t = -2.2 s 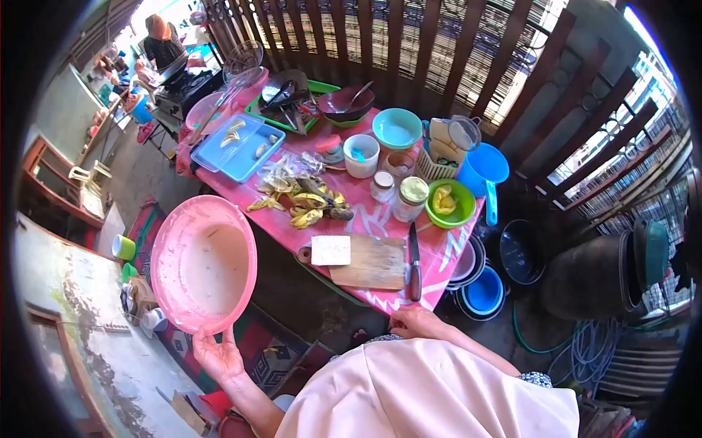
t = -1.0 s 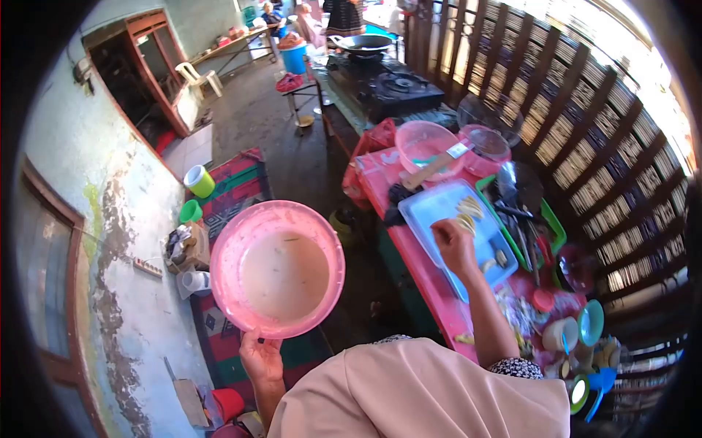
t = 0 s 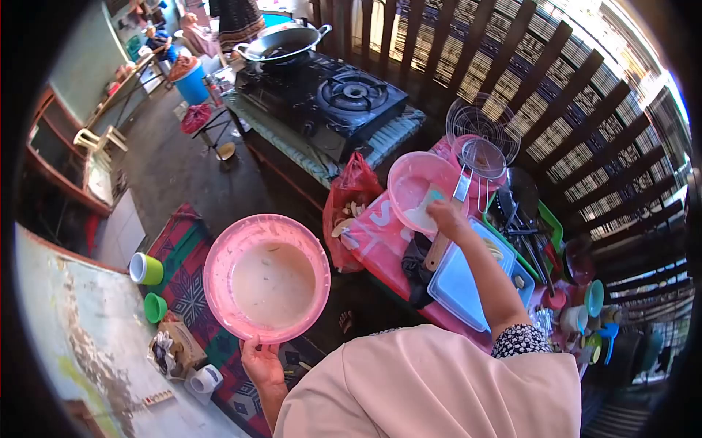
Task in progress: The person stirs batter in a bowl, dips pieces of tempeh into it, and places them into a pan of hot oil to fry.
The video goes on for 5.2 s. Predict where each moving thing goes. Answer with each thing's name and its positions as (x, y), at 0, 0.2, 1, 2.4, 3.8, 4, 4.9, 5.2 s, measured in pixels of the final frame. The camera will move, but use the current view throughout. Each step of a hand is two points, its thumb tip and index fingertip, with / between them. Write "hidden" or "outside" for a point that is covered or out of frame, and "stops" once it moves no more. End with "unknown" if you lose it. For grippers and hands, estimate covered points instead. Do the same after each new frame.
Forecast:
large pink batter bowl: (267, 279) (276, 255) (293, 223) (526, 335) (582, 358) (585, 376) (586, 390) (585, 393)
teal plastic spoon: (432, 200) (432, 200) (419, 197) (525, 356) (588, 358) (607, 370) (584, 399) (581, 398)
left hand: (254, 337)/(248, 324) (253, 307)/(249, 295) (261, 270)/(257, 257) (490, 352)/(492, 335) (566, 354)/(568, 344) (570, 373)/(572, 365) (574, 385)/(578, 376) (574, 387)/(578, 380)
right hand: (431, 218)/(430, 213) (457, 191)/(456, 185) (434, 215)/(440, 204) (569, 387)/(571, 384) (580, 370)/(586, 356) (596, 380)/(602, 367) (574, 407)/(582, 399) (572, 408)/(578, 398)

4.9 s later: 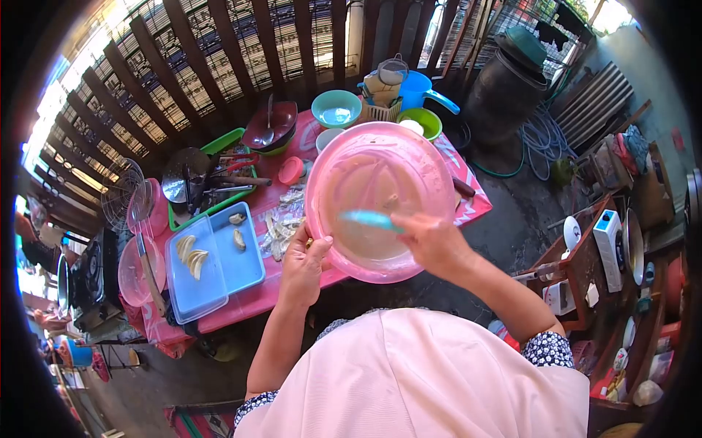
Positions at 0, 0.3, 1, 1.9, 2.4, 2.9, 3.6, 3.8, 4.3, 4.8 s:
large pink batter bowl: (380, 203) (386, 205) (382, 213) (367, 218) (348, 223) (338, 228) (332, 229) (334, 219) (326, 216) (322, 217)
teal plastic spoon: (378, 221) (373, 227) (365, 240) (352, 185) (331, 228) (351, 236) (363, 215) (354, 183) (357, 181) (339, 215)
left hand: (327, 236)/(326, 218) (331, 237)/(332, 222) (322, 243)/(322, 227) (312, 251)/(311, 237) (293, 256)/(290, 248) (288, 261)/(286, 253) (291, 269)/(287, 250) (299, 267)/(293, 245) (294, 265)/(285, 243) (283, 263)/(278, 247)
right hand: (406, 233)/(396, 215) (399, 240)/(389, 222) (400, 253)/(384, 239) (393, 197)/(382, 183) (375, 228)/(353, 220) (387, 236)/(372, 227) (398, 227)/(383, 211) (382, 198)/(371, 183) (384, 202)/(376, 181) (369, 232)/(358, 213)

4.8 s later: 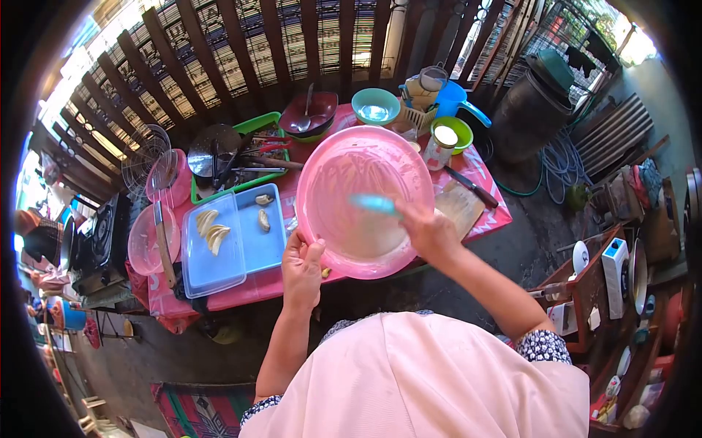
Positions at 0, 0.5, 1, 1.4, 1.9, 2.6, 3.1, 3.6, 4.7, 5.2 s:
large pink batter bowl: (365, 203) (370, 207) (372, 205) (384, 199) (443, 168) (555, 209) (599, 236) (625, 228) (601, 248) (609, 247)
teal plastic spoon: (380, 204) (391, 191) (369, 221) (398, 199) (466, 182) (572, 222) (624, 250) (623, 239) (604, 264) (611, 261)
thin tempeh slice: hidden hidden hidden hidden hidden (597, 317) (597, 317) (597, 317) (596, 316) (631, 261)
left hand: (320, 243)/(317, 227) (324, 242)/(323, 230) (320, 235)/(320, 226) (332, 227)/(331, 215) (392, 173)/(390, 169) (534, 170)/(530, 172) (591, 212)/(589, 202) (619, 208)/(621, 202) (601, 227)/(596, 221) (605, 226)/(605, 222)
right hand: (406, 224)/(399, 204) (398, 213)/(395, 198) (409, 230)/(388, 217) (430, 216)/(416, 196) (491, 196)/(489, 186) (576, 234)/(579, 237) (628, 264)/(629, 262) (626, 251)/(627, 247) (589, 320)/(593, 326) (630, 270)/(633, 269)

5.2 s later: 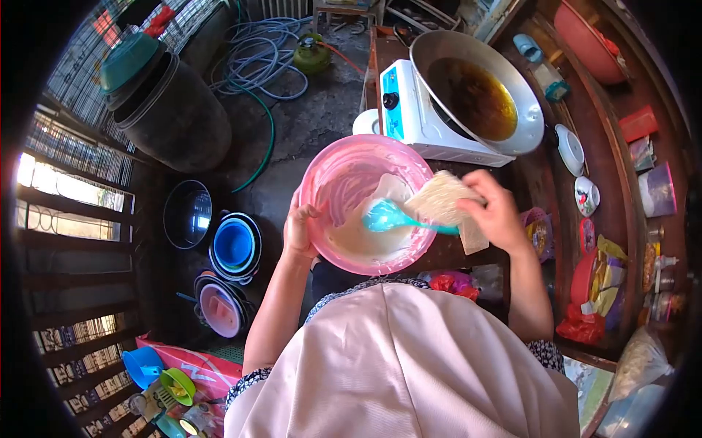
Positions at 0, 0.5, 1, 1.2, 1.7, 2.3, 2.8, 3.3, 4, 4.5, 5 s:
large pink batter bowl: (370, 205) (354, 197) (351, 195) (352, 196) (356, 195) (362, 186) (361, 190) (359, 189) (368, 183) stops
teal plastic spoon: (401, 219) (381, 204) (384, 192) (395, 195) (389, 205) (375, 206) (384, 180) (397, 198) (393, 203) (396, 209) (404, 208)
thin tempeh slice: (441, 199) (355, 223) (349, 222) (351, 222) (357, 219) (360, 218) (359, 218) (357, 215) (358, 213) (362, 218) (370, 211)
left hand: (317, 212)/(315, 178) (306, 205)/(300, 171) (305, 204)/(298, 169) (305, 206)/(298, 171) (311, 209)/(304, 172) (313, 201)/(304, 163) (314, 208)/(305, 172) (312, 209)/(303, 172) (322, 203)/(308, 164) stops
right hand: (459, 200)/(462, 187) (411, 214)/(402, 201) (418, 194)/(410, 186) (420, 194)/(416, 185) (402, 205)/(401, 202) (402, 214)/(395, 200) (411, 187)/(408, 173) (420, 195)/(419, 188) (407, 207)/(408, 200) (407, 211)/(408, 206) (414, 209)/(411, 206)

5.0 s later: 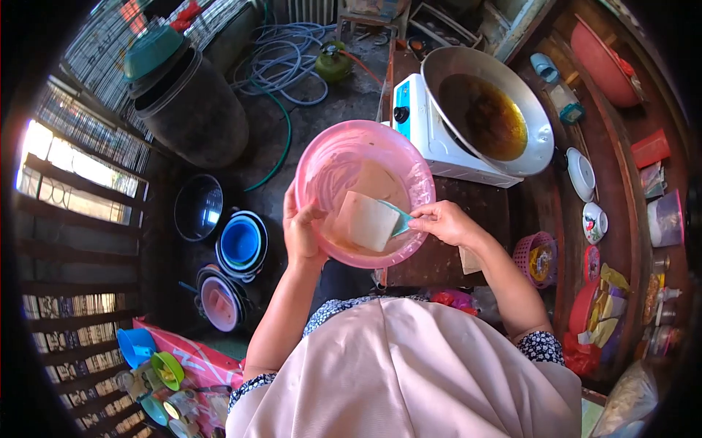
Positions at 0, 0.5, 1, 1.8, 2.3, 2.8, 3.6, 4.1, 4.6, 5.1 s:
large pink batter bowl: (365, 194) (388, 78) (358, 101) (384, 197) (388, 213) (389, 207) (405, 209) (394, 202) (388, 209) (385, 213)
teal plastic spoon: (400, 221) (501, 105) (500, 114) (416, 212) (422, 227) (423, 220) (420, 215) (437, 208) (430, 208) (419, 224)
thin tempeh slice: (367, 221) (464, 79) (480, 111) (475, 119) stops
thin tempeh slice: (469, 261) (469, 261) (469, 261) (472, 252) (473, 247) (479, 246) (406, 237) (397, 231) (391, 235) (385, 233)
left hand: (320, 212)/(307, 174) (333, 87)/(319, 60) (301, 114)/(301, 99) (330, 214)/(329, 191) (341, 236)/(328, 198) (340, 231)/(325, 194) (353, 220)/(347, 178) (344, 213)/(340, 171) (339, 219)/(335, 175) (340, 223)/(336, 181)
right hand: (410, 223)/(408, 220) (509, 106)/(504, 112) (506, 119)/(511, 123) (467, 205)/(465, 200) (472, 256)/(489, 251) (481, 253)/(489, 252) (431, 226)/(434, 213) (468, 217)/(466, 203) (452, 212)/(451, 199) (432, 227)/(429, 221)

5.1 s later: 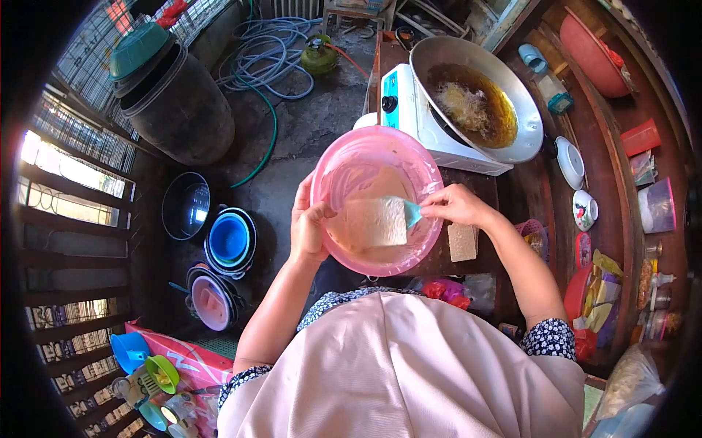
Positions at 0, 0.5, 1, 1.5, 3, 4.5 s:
large pink batter bowl: (376, 200) (380, 186) (383, 194) (386, 198) (404, 106) (373, 196)
teal plastic spoon: (410, 211) (411, 192) (429, 191) (410, 216) (498, 123) (399, 219)
thin tempeh slice: (376, 222) (382, 206) (385, 214) (376, 227) (460, 107) (488, 128)
left hand: (331, 212)/(325, 170) (327, 205)/(317, 161) (334, 213)/(324, 171) (339, 216)/(328, 174) (346, 125)/(323, 88) (325, 223)/(310, 189)
right hand: (424, 215)/(420, 209) (446, 200)/(438, 188) (451, 195)/(451, 185) (427, 215)/(428, 208) (509, 133)/(501, 136) (486, 217)/(486, 214)

